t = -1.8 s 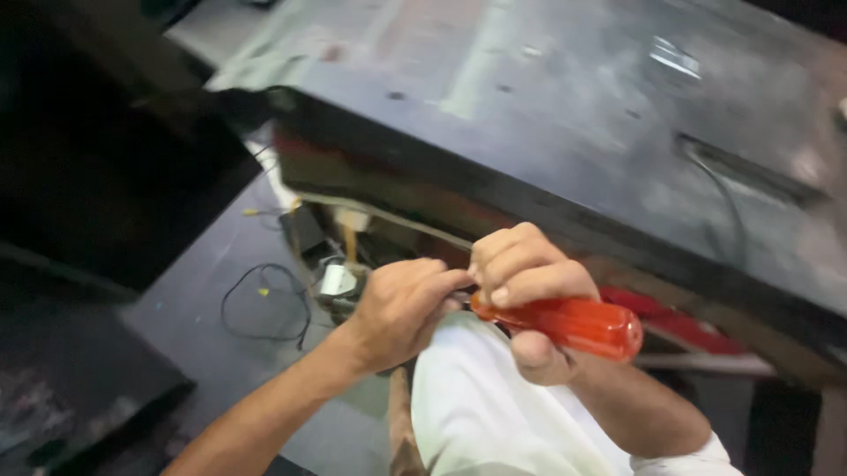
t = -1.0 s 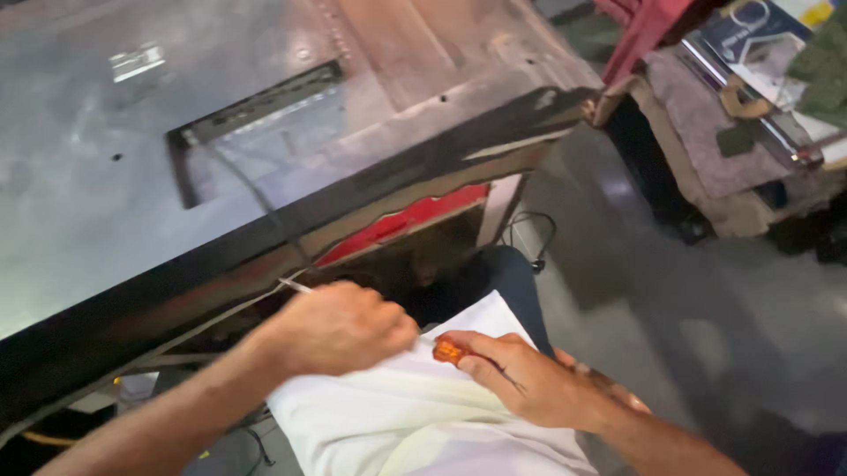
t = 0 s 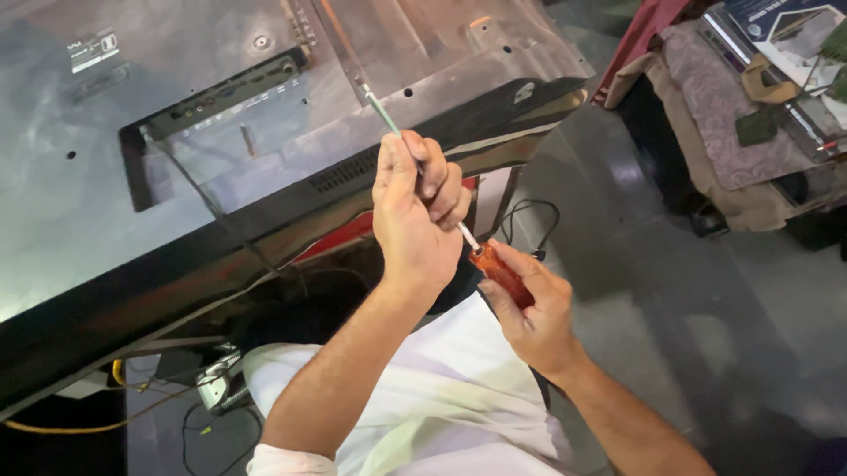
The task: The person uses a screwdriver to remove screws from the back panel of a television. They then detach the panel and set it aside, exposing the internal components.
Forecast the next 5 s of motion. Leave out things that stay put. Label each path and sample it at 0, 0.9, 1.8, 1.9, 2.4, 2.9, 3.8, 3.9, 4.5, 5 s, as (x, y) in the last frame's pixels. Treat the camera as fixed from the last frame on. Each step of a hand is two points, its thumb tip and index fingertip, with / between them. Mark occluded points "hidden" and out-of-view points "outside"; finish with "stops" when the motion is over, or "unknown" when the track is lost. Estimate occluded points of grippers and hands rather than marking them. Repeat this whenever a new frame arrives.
long screwdriver with orange handle: (454, 216) (472, 222) (622, 185) (622, 185) (595, 196) (608, 192) (546, 225) (548, 224) (546, 225) (519, 239)
left hand: (386, 138)/(415, 159) (390, 111)/(427, 123) (464, 128)/(416, 89) (463, 126)/(417, 89) (464, 126)/(416, 90) (465, 124)/(420, 85) (471, 122)/(430, 89) (472, 122)/(433, 88) (478, 119)/(443, 87) (482, 118)/(463, 65)
right hand: (482, 285)/(495, 245) (506, 284)/(507, 253) (638, 232)/(640, 205) (640, 231)/(642, 204) (615, 244)/(620, 215) (621, 241)/(636, 206) (566, 272)/(573, 237) (568, 273)/(575, 238) (565, 277)/(574, 235) (541, 289)/(548, 256)

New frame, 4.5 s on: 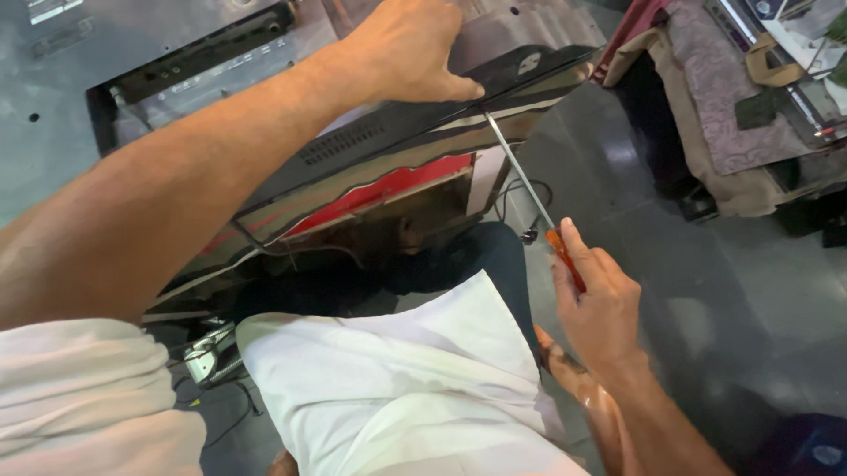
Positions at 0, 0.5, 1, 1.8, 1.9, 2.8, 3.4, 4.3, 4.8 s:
long screwdriver with orange handle: (539, 206) (511, 221) (506, 226) (507, 221) (509, 223) (507, 219) (501, 240) (492, 233) (495, 240)
left hand: (471, 92)/(435, 55) (476, 91)/(458, 31) (481, 92)/(474, 23) (482, 90)/(470, 30) (483, 91)/(470, 32) (411, 124)/(402, 48) (418, 121)/(412, 53) (421, 119)/(409, 63) (424, 117)/(411, 63)
right hand: (555, 261)/(567, 218) (531, 273)/(539, 238) (523, 273)/(515, 241) (531, 270)/(518, 244) (529, 271)/(517, 242) (526, 271)/(518, 241) (521, 292)/(513, 260) (503, 280)/(504, 244) (503, 286)/(507, 250)

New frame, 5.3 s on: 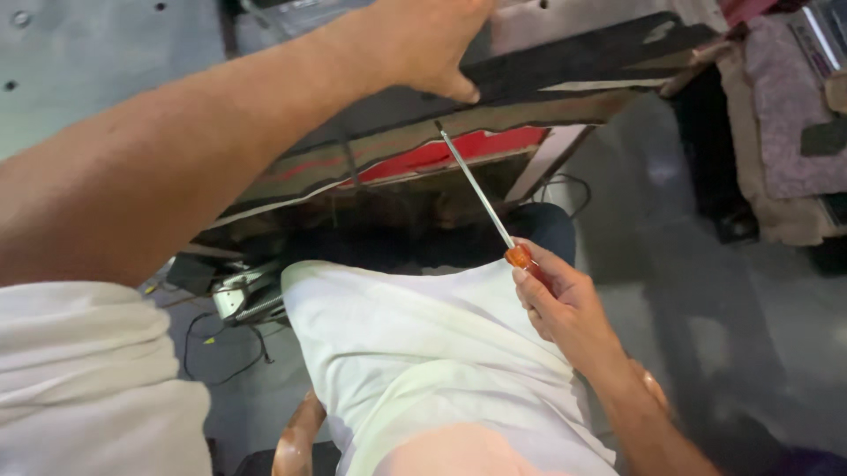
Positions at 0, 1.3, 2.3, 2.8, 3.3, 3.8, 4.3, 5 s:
long screwdriver with orange handle: (500, 229) (437, 228) (424, 237) (452, 233) (459, 232) (466, 230) stops
left hand: (474, 96)/(487, 9) (363, 121)/(339, 57) (361, 121)/(334, 59) (414, 111)/(400, 43) (412, 112)/(413, 41) (412, 110)/(405, 47) (413, 110)/(404, 53) (412, 108)/(395, 60)
right hand: (519, 278)/(508, 248) (460, 270)/(447, 253) (437, 287)/(430, 252) (464, 282)/(457, 247) (472, 281)/(461, 248) (480, 279)/(470, 247) (483, 276)/(473, 244) (476, 275)/(484, 232)

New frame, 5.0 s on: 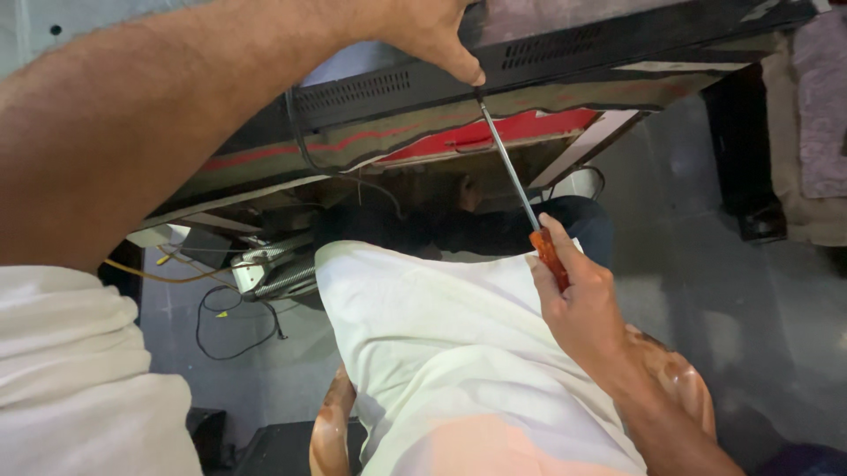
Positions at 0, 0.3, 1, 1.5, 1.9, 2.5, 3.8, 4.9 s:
long screwdriver with orange handle: (528, 209) (502, 215) (509, 212) (507, 211) (461, 232) (414, 225) (412, 222) (389, 226)
left hand: (468, 80)/(452, 28) (476, 78)/(458, 32) (473, 80)/(444, 42) (475, 79)/(447, 40) (485, 76)/(487, 0) (319, 92)/(330, 34) (369, 100)/(364, 23) (383, 97)/(384, 18)
right hand: (533, 259)/(544, 215) (517, 267)/(504, 234) (525, 266)/(513, 230) (517, 267)/(522, 225) (481, 284)/(469, 249) (436, 269)/(424, 243) (423, 276)/(427, 231) (406, 275)/(400, 237)

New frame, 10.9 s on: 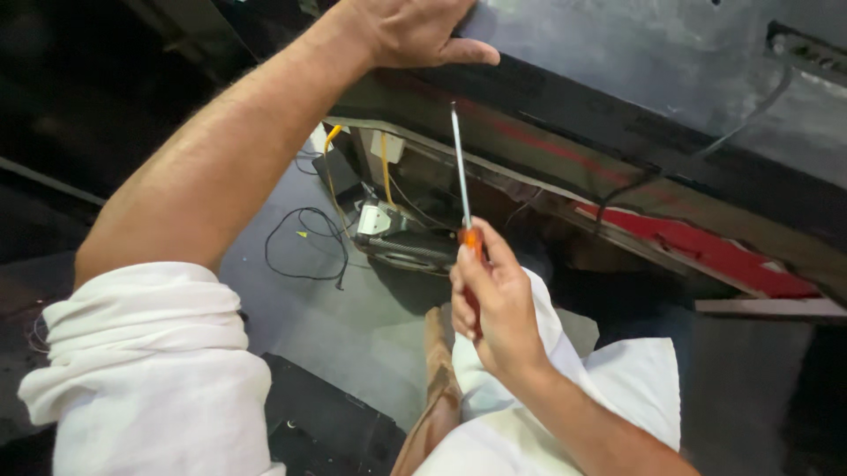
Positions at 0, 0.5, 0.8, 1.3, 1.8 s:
long screwdriver with orange handle: (466, 209) (440, 189) (411, 172) (379, 122) (297, 154)
right hand: (467, 256)/(462, 229) (446, 230)/(437, 207) (422, 210)/(413, 192) (388, 182)/(387, 155) (316, 171)/(311, 160)

